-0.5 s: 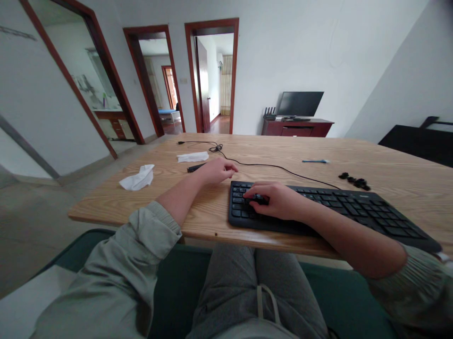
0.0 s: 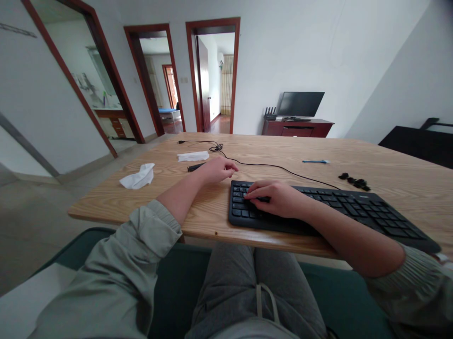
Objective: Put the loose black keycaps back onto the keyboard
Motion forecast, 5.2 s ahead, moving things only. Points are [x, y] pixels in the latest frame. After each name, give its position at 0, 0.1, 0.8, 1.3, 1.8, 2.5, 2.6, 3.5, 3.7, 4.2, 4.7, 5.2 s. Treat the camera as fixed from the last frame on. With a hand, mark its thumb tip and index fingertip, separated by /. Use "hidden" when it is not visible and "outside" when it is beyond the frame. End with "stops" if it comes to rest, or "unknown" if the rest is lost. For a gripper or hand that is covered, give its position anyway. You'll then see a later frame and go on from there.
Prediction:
left hand: [231, 173]/[238, 172] [231, 173]/[238, 172] [232, 173]/[238, 173] [232, 173]/[237, 173] [233, 174]/[238, 173] [234, 174]/[238, 173] [234, 174]/[238, 173] [235, 174]/[239, 173] [234, 174]/[239, 173] [234, 174]/[239, 174] [229, 173]/[234, 173] [234, 180]/[236, 184]
right hand: [254, 202]/[244, 201] [252, 203]/[243, 201] [258, 210]/[247, 207] [253, 205]/[245, 203] [252, 204]/[245, 202] [255, 205]/[247, 201] [254, 205]/[246, 203] [255, 205]/[247, 204] [253, 202]/[247, 197] [257, 208]/[245, 205] [257, 211]/[245, 204] [322, 170]/[310, 164]

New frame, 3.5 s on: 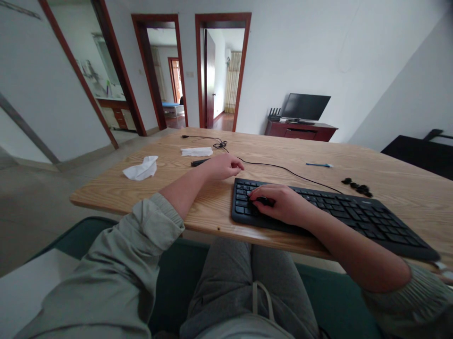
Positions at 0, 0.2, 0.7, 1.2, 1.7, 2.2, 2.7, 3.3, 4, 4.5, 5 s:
black keycap: hidden hidden hidden hidden hidden [371, 193] [352, 175] [259, 195] [258, 198] stops
left hand: [239, 171]/[243, 171] [238, 171]/[243, 172] [238, 172]/[242, 172] [233, 170]/[238, 171] [238, 178]/[239, 182] stops
right hand: [258, 204]/[250, 202] [257, 201]/[251, 196] [260, 207]/[248, 203] [260, 210]/[248, 202] [328, 174]/[315, 166] [369, 179]/[372, 190] [351, 176]/[352, 178] [262, 196]/[259, 198] [260, 199]/[260, 201] [259, 202]/[262, 199] [260, 203]/[262, 201]

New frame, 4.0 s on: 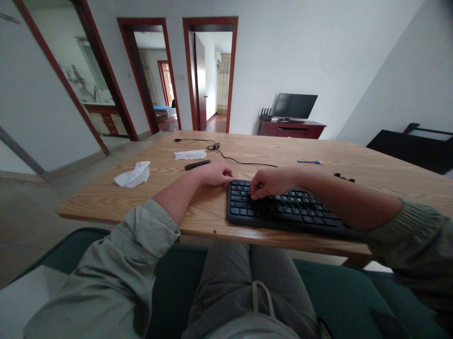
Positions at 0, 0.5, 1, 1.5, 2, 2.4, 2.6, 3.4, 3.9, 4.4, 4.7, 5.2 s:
black keycap: hidden hidden hidden hidden hidden hidden [356, 186] [350, 177] [261, 190] [261, 200] stops
left hand: [232, 181]/[231, 183] [232, 181]/[231, 183] [232, 181]/[231, 183] [231, 181]/[231, 183] [233, 181]/[232, 184] [232, 181]/[230, 183] [231, 180]/[230, 183] [233, 180]/[231, 182] [233, 179]/[236, 174] stops
right hand: [255, 198]/[255, 200] [253, 201]/[257, 198] [255, 203]/[257, 201] [256, 203]/[258, 201] [256, 203]/[258, 193] [271, 169]/[278, 170] [314, 167]/[325, 169] [347, 178]/[348, 179] [267, 195]/[258, 190] [265, 204]/[259, 202] stops

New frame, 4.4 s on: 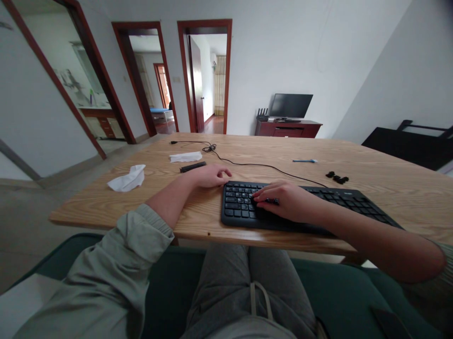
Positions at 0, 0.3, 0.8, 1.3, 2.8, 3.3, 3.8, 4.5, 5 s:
black keycap: [255, 202] [255, 202] [254, 202] [256, 200] [253, 198] [252, 190] [244, 191] [253, 201] [254, 202]
left hand: [228, 182]/[231, 177] [229, 182]/[230, 178] [229, 182]/[230, 179] [229, 182]/[230, 180] [229, 182]/[230, 180] [229, 182]/[230, 179] [228, 181]/[229, 179] [228, 181]/[229, 179] [240, 196]/[245, 195]
right hand: [259, 205]/[253, 203] [260, 205]/[254, 204] [261, 204]/[253, 204] [260, 203]/[256, 201] [255, 201]/[257, 204] [258, 192]/[256, 191] [251, 193]/[244, 192] [259, 204]/[254, 202] [260, 205]/[254, 205]

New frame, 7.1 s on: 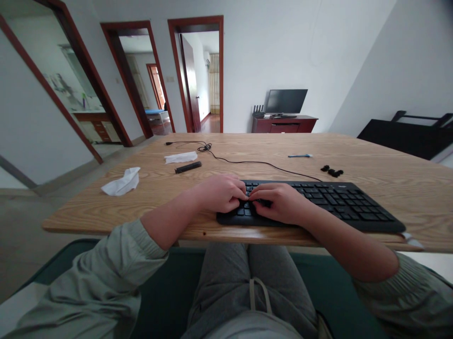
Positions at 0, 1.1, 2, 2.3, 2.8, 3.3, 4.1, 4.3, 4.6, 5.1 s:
black keycap: hidden hidden [340, 172] [340, 172] [344, 176] [267, 180] [259, 195] [261, 195] [262, 192] [255, 200]
left hand: [237, 200]/[249, 204] [239, 201]/[244, 206] [234, 192]/[250, 190] [216, 167]/[226, 163] [216, 167]/[226, 163] [219, 170]/[226, 169] stops
right hand: [258, 205]/[248, 202] [259, 206]/[251, 206] [355, 166]/[348, 160] [349, 176]/[343, 175] [346, 175]/[347, 176] [272, 183]/[264, 180] [264, 197]/[257, 195] [267, 197]/[260, 194] [269, 197]/[257, 191] [261, 201]/[254, 202]

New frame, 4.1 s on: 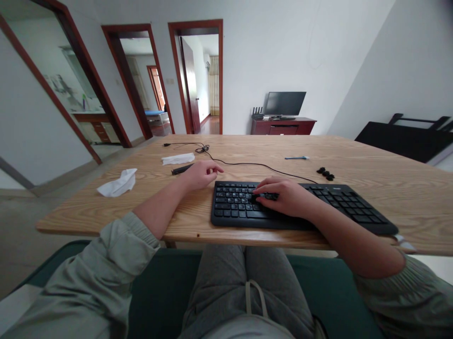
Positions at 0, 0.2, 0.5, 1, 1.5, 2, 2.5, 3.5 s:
right hand: [259, 199]/[253, 197] [262, 199]/[255, 196] [264, 199]/[252, 193] [256, 203]/[249, 204] [256, 203]/[250, 201] [262, 212]/[250, 208] [258, 214]/[248, 206] [258, 217]/[249, 199]

